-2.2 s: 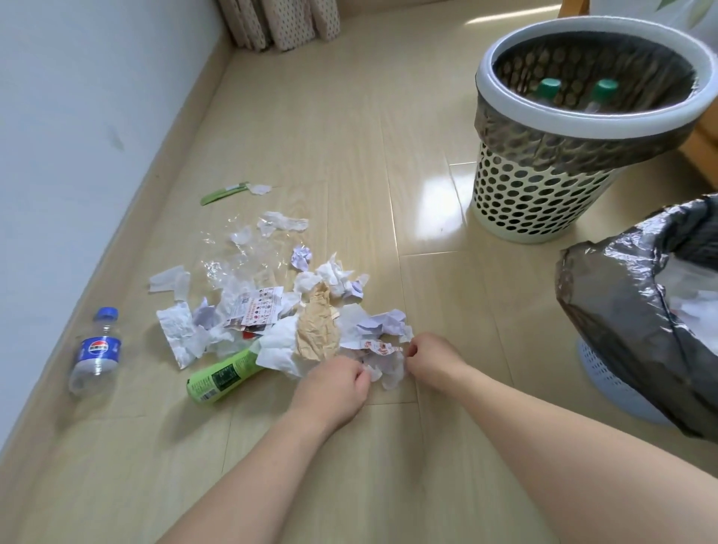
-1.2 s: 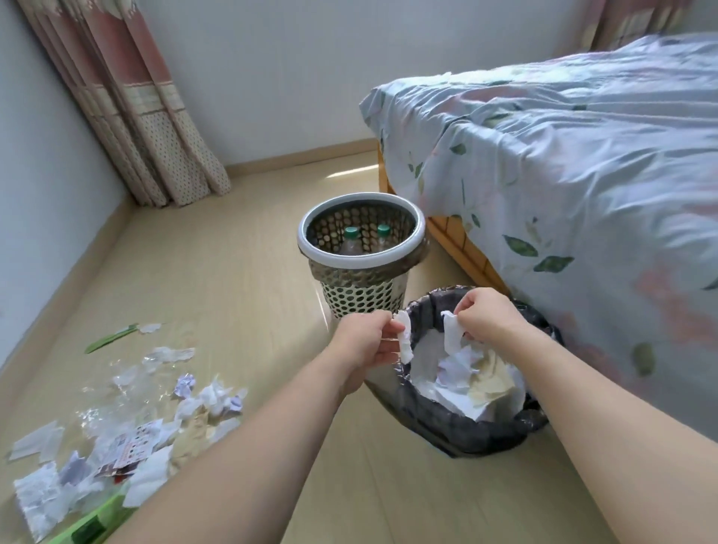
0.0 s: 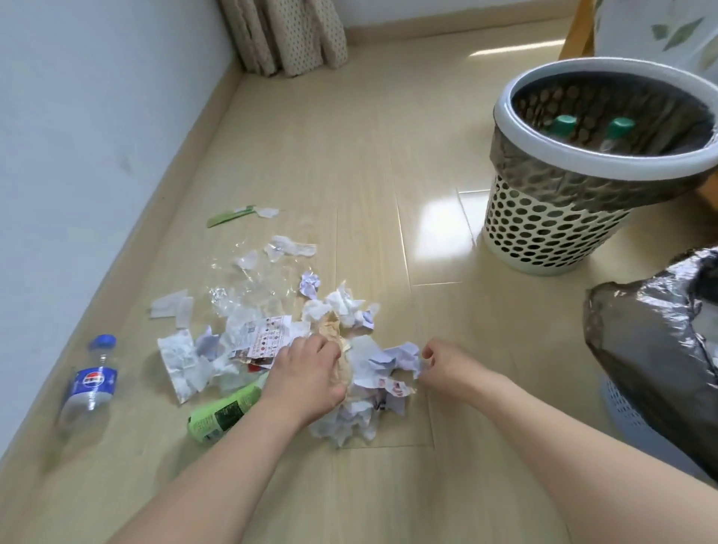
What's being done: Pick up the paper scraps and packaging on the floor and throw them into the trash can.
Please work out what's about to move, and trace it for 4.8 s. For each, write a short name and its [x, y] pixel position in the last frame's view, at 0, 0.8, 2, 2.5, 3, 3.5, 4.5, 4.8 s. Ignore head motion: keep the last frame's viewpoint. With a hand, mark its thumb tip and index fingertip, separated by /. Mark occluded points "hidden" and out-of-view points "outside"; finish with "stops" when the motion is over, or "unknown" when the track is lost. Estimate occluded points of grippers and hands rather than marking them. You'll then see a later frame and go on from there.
crumpled brown paper: [333, 345] [334, 351] [336, 371] [632, 247] outside stops
tiny lavender paper scrap: [425, 361] [448, 372] [481, 354] outside hidden hidden hidden hidden
large white tissue piece: hidden hidden hidden hidden hidden hidden [302, 370] [324, 326]
folded lavender paper: [402, 358] [402, 358] [402, 358] [402, 358] [402, 358] [402, 358] [418, 326] [429, 298]
left hand: [347, 374]/[339, 349] [337, 380]/[337, 365] [319, 376]/[316, 404] [649, 200]/[679, 206] outside [415, 317]/[421, 311] [295, 372]/[303, 377] [311, 329]/[314, 329]
right hand: [423, 370]/[427, 363] [449, 371]/[461, 386] [496, 361]/[491, 379] outside outside [501, 306]/[476, 296] [423, 326]/[433, 353] [453, 309]/[458, 325]

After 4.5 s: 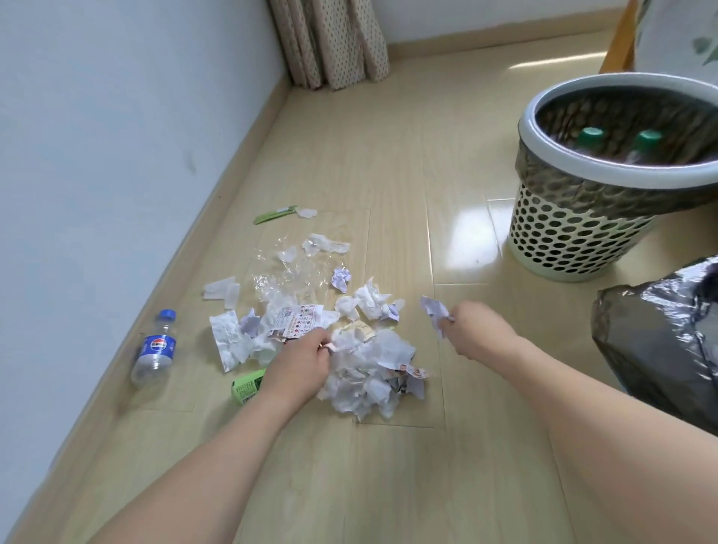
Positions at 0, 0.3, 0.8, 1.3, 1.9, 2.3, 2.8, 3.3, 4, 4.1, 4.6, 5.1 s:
large white tissue piece: [329, 345] [351, 303] [680, 292] outside hidden hidden hidden hidden hidden hidden hidden hidden
folded lavender paper: [435, 314] [446, 287] outside outside hidden hidden hidden hidden hidden hidden hidden hidden
small red-and-white printed wrapper: [412, 371] [412, 371] [412, 371] [412, 371] [412, 371] [405, 349] [456, 315] [681, 248] hidden hidden hidden hidden
small white paper scrap: hidden hidden hidden hidden hidden [332, 357] [358, 361] [599, 258] hidden hidden hidden hidden
left hand: [323, 345]/[329, 350] [339, 302]/[342, 303] [678, 269]/[695, 286] outside [323, 368]/[335, 369] [337, 381]/[337, 377] [357, 356]/[353, 369] [587, 258]/[592, 263] [478, 255]/[494, 258] [412, 280]/[425, 282] [403, 344]/[392, 324] [367, 318]/[369, 320]
right hand: [440, 313]/[448, 337] [466, 295]/[470, 310] outside outside [430, 352]/[421, 340] [421, 351]/[422, 359] [468, 315]/[484, 335] outside [589, 283]/[571, 283] [498, 335]/[496, 342] [415, 386]/[429, 378] [430, 378]/[419, 395]

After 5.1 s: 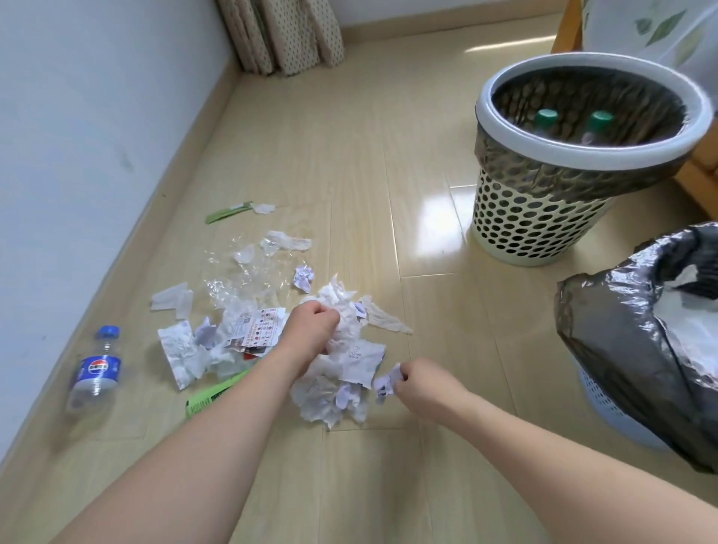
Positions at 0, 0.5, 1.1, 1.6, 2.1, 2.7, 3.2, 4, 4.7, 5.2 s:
crumpled white paper scrap: [342, 323] [574, 229] hidden hidden hidden hidden hidden hidden hidden hidden
small crumpled lavender paper: [387, 382] [659, 235] hidden hidden hidden hidden hidden hidden hidden hidden
white wrapper with dark edge: [361, 362] [361, 362] [361, 362] [371, 355] [342, 311] [601, 226] outside hidden hidden hidden
translucent white scrap: [387, 320] [387, 320] [387, 320] [380, 314] [385, 321] [626, 221] hidden hidden hidden hidden
wrinkled white paper sheet: [181, 352] [181, 352] [181, 352] [181, 352] [181, 352] [181, 352] [181, 352] [181, 352] [169, 332] [162, 334]
printed packaging card: [259, 329] [259, 329] [259, 329] [259, 329] [259, 329] [259, 329] [259, 329] [259, 329] [253, 331] [245, 346]
left hand: [330, 321]/[333, 322] [543, 223]/[551, 218] [518, 214]/[530, 219] [380, 363]/[358, 345] [334, 317]/[331, 334] [598, 211]/[589, 223] outside/[696, 250] [173, 326]/[186, 325] [183, 353]/[180, 338] [173, 350]/[170, 334]
right hand: [400, 377]/[390, 397] [664, 241]/[675, 259] [708, 200]/[692, 199] [403, 318]/[401, 311] [395, 328]/[395, 330] [698, 214]/[674, 213] outside [262, 338]/[267, 330] [234, 327]/[255, 305] [236, 306]/[240, 310]

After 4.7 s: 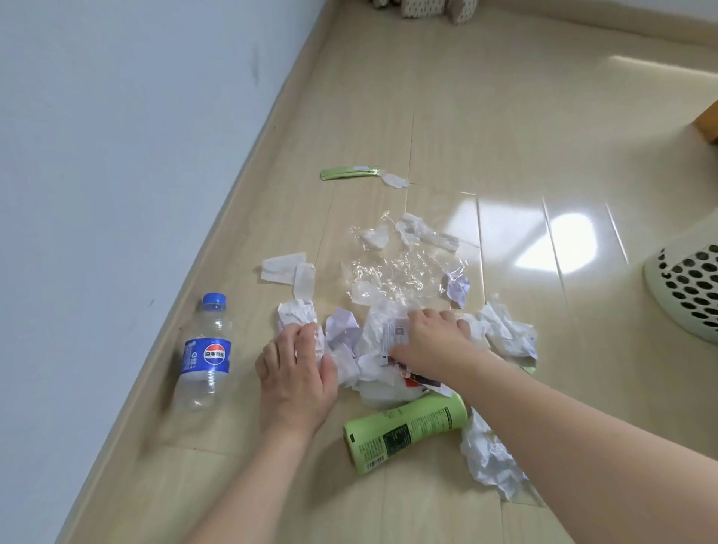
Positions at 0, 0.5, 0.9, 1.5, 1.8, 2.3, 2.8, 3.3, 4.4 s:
wrinkled white paper sheet: [300, 323] [290, 326] [291, 328] [302, 343] [477, 356] outside outside stops
printed packaging card: [406, 348] [408, 371] [412, 344] [457, 389] [613, 403] outside outside stops
small pale paper scrap: hidden hidden hidden hidden hidden hidden outside hidden [273, 338]
left hand: [323, 358]/[310, 333] [311, 352]/[303, 327] [288, 327]/[261, 328] [280, 314]/[286, 324] [314, 320]/[329, 322] outside outside [565, 406]/[551, 406] [287, 356]/[284, 363]
right hand: [397, 342]/[412, 315] [408, 318]/[413, 324] [416, 304]/[425, 316] [467, 336]/[466, 351] [646, 333]/[648, 349] outside outside outside [343, 320]/[344, 318]

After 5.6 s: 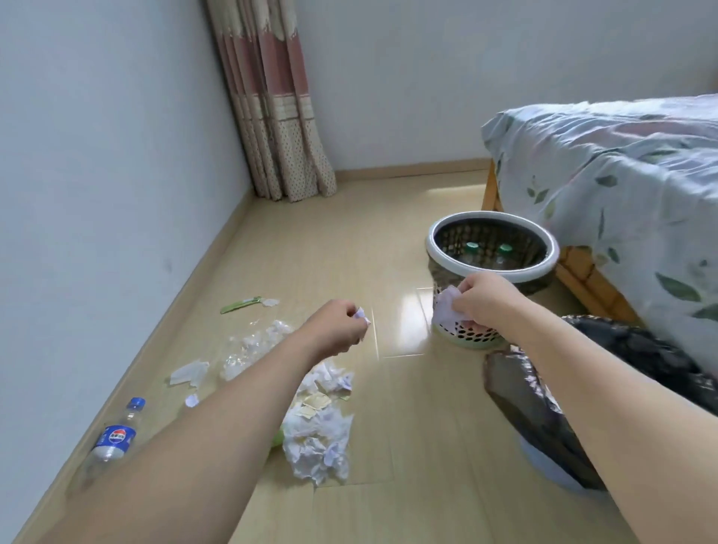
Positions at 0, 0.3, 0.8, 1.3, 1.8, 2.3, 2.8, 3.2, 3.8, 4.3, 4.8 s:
small pale paper scrap: [361, 316] [605, 313] hidden hidden hidden hidden hidden hidden hidden hidden hidden
lavender paper piece: [449, 305] [617, 338] hidden hidden hidden hidden hidden hidden hidden hidden hidden
translucent beige wrapper: [317, 400] [317, 400] [317, 400] [317, 400] [317, 400] [320, 394] [362, 382] [385, 367] [575, 336] hidden hidden
small beige wrapper: [306, 412] [306, 412] [306, 412] [306, 412] [306, 412] [306, 412] [324, 402] [323, 369] [516, 336] hidden hidden
long white tissue sheet: hidden hidden hidden [330, 426] [330, 426] [330, 426] [330, 426] [330, 426] [330, 426] [330, 426] [305, 425]
left hand: [363, 325]/[363, 332] [565, 321]/[569, 329] [465, 319]/[467, 326] [163, 434]/[173, 442] [228, 403]/[238, 408] [265, 379]/[275, 383] [307, 390]/[320, 388] [310, 367]/[315, 371] [500, 331]/[504, 329] [432, 333]/[437, 342] [222, 432]/[228, 439]
right hand: [456, 298]/[453, 305] [638, 329]/[640, 334] [549, 298]/[539, 306] [305, 403]/[303, 404] [309, 404]/[313, 393] [319, 387]/[321, 394] [360, 371]/[361, 381] [383, 356]/[388, 366] [590, 316]/[597, 330] [517, 306]/[512, 314] [301, 415]/[306, 402]

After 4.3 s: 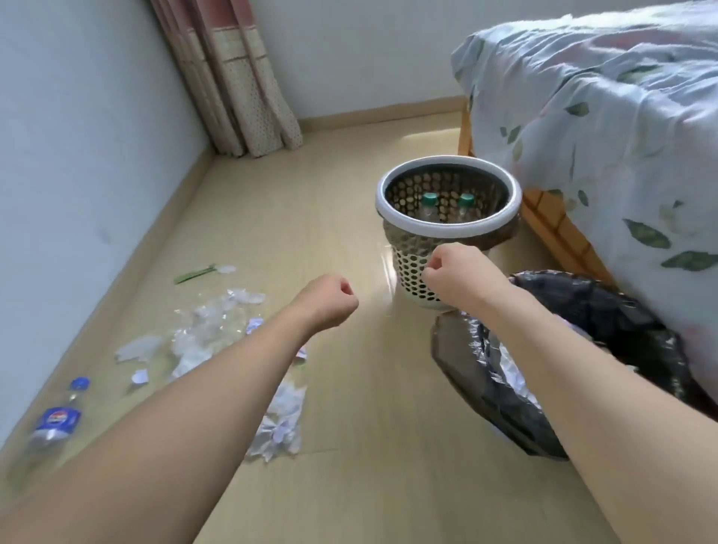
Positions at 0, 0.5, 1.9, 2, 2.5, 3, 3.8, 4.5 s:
long white tissue sheet: [287, 398] [248, 401] [224, 360] [225, 356] [260, 365] [327, 333] [584, 370] hidden
narrow white tissue piece: hidden [150, 376] [127, 372] [120, 365] [142, 373] [203, 312] [519, 362] hidden
left hand: [342, 304]/[350, 313] [122, 427]/[132, 434] [123, 380]/[119, 384] [115, 376]/[111, 388] [139, 376]/[157, 377] [208, 319]/[231, 331] [515, 324]/[520, 332] [159, 400]/[174, 398]
right hand: [430, 268]/[428, 277] [221, 398]/[231, 383] [180, 339]/[183, 346] [180, 332]/[179, 339] [226, 343]/[227, 351] [315, 305]/[315, 313] [599, 311]/[596, 302] [248, 377]/[244, 371]

